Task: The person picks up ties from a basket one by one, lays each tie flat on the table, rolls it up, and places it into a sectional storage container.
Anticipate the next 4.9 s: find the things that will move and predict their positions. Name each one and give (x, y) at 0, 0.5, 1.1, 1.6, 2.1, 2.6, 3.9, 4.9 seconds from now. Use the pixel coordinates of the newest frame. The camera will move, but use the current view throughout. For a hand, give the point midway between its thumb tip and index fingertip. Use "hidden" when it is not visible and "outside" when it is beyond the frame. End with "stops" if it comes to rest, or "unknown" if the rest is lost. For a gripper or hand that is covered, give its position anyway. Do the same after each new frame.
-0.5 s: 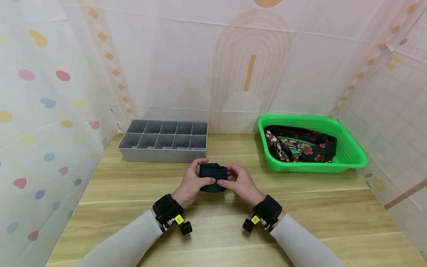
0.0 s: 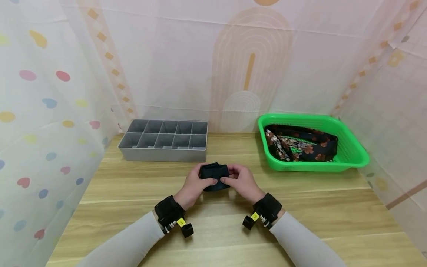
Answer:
plain dark navy tie: (215, 176) (219, 156) (201, 123) (200, 123) (204, 122) (204, 125) (200, 127) (200, 127)
left hand: (205, 171) (204, 149) (189, 122) (188, 124) (193, 128) (192, 133) (262, 157) (260, 151)
right hand: (213, 174) (220, 163) (219, 168) (216, 171) (214, 173) (213, 174) (276, 151) (269, 141)

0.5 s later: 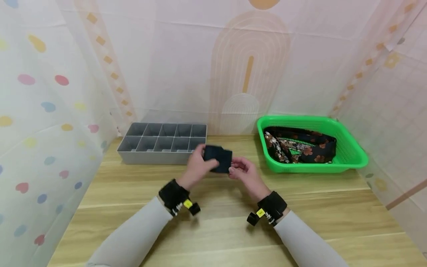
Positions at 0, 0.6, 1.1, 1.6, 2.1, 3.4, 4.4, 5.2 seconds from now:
plain dark navy tie: (218, 158) (200, 125) (199, 125) (203, 124) (203, 127) (199, 130) stops
left hand: (203, 151) (188, 125) (187, 126) (192, 131) (191, 135) (262, 159) (260, 153) (255, 147)
right hand: (219, 166) (219, 170) (215, 173) (214, 175) (213, 176) (275, 153) (268, 142) (268, 145)

